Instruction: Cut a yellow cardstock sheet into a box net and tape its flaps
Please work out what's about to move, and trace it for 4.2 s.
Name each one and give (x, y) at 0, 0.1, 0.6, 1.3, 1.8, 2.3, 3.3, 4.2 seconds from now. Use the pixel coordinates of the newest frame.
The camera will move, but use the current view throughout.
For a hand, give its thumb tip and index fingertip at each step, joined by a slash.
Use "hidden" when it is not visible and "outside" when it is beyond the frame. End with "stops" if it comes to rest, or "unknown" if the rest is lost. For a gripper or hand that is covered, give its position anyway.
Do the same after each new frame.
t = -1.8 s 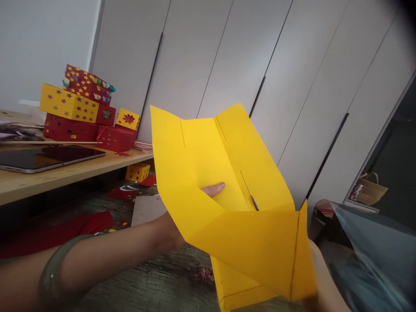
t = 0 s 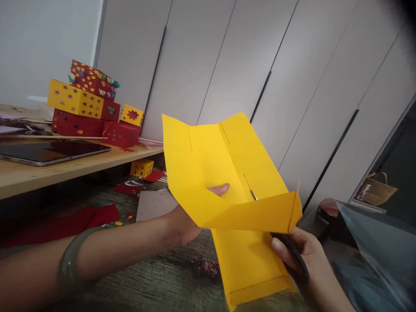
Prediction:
yellow cardstock sheet: (231, 195) (231, 195) (232, 197) (231, 200) (230, 203) (230, 204) (233, 203) (224, 182)
black-handled scissors: (281, 239) (279, 236) (276, 234) (266, 213) (274, 226) (274, 228) (277, 233) (330, 221)
right hand: (261, 241)/(258, 229) (264, 239)/(257, 228) (263, 244)/(260, 230) (267, 241)/(262, 228) (277, 254)/(266, 226) (267, 244)/(266, 225) (268, 243)/(264, 226) (326, 224)/(303, 214)

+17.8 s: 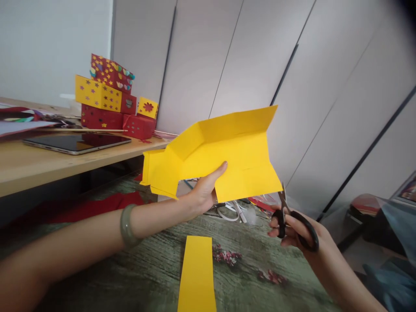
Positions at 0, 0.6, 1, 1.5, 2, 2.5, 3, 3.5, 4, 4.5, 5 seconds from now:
yellow cardstock sheet: (218, 156) (223, 145) (223, 144) (222, 145) (222, 145) (220, 146) (221, 146) (223, 150) (225, 154) (229, 158) (229, 158)
black-handled scissors: (288, 218) (281, 231) (282, 232) (284, 232) (283, 233) (283, 231) stops
left hand: (228, 164)/(231, 162) (235, 160)/(237, 151) (235, 160)/(238, 153) (234, 160)/(237, 153) (234, 161)/(237, 153) (233, 160)/(234, 152) (234, 162)/(237, 154) (236, 164)/(242, 159) (240, 168)/(238, 160) (242, 172)/(242, 166) (242, 172)/(246, 169)
right hand: (284, 214)/(275, 214) (278, 243)/(259, 223) (278, 242)/(265, 241) (278, 242)/(264, 236) (278, 242)/(262, 225) (274, 241)/(264, 231) (273, 238)/(265, 221) (272, 236)/(268, 220) (273, 236)/(270, 220) (274, 235)/(270, 229) (272, 234)/(283, 231)

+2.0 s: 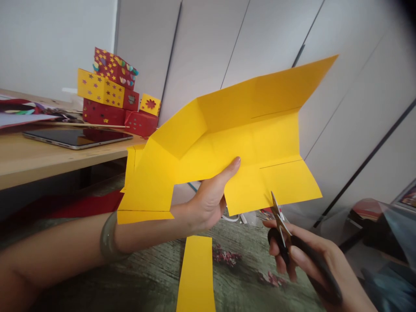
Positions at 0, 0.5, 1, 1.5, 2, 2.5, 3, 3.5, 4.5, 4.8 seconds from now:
yellow cardstock sheet: (226, 145) (224, 145) (225, 146) (227, 149) (229, 154) (233, 158) stops
left hand: (238, 161)/(241, 153) (238, 160)/(238, 152) (239, 162)/(241, 154) (241, 164)/(246, 159) (245, 168)/(242, 160) (247, 172)/(246, 166) (247, 173)/(250, 170) (248, 173)/(249, 168) (243, 174)/(252, 171) (241, 173)/(253, 171)
right hand: (281, 246)/(265, 227) (277, 244)/(266, 233) (276, 242)/(267, 223) (276, 240)/(272, 222) (276, 239)/(273, 222) (277, 238)/(273, 231) (275, 237)/(286, 234) (277, 236)/(299, 248) (280, 236)/(295, 247) (284, 241)/(298, 251)

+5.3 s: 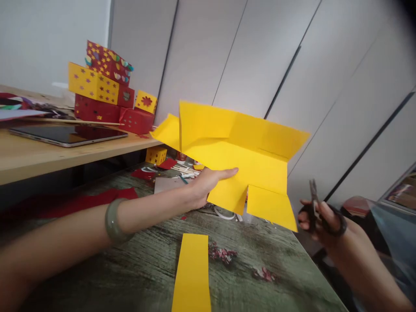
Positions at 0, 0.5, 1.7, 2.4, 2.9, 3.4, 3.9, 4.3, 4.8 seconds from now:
yellow cardstock sheet: (237, 156) (293, 174) (259, 152) (273, 148) (272, 146) (278, 144) stops
black-handled scissors: (318, 214) (322, 222) (277, 232) (287, 236) stops
left hand: (240, 171)/(243, 171) (244, 177)/(263, 186) (240, 177)/(244, 159) (248, 176)/(248, 155) (248, 177)/(249, 156) stops
right hand: (310, 208)/(299, 208) (299, 211)/(308, 208) (278, 232)/(263, 230) (290, 240)/(266, 230) (294, 242)/(266, 236) (293, 240)/(265, 234) (296, 244)/(266, 235) stops

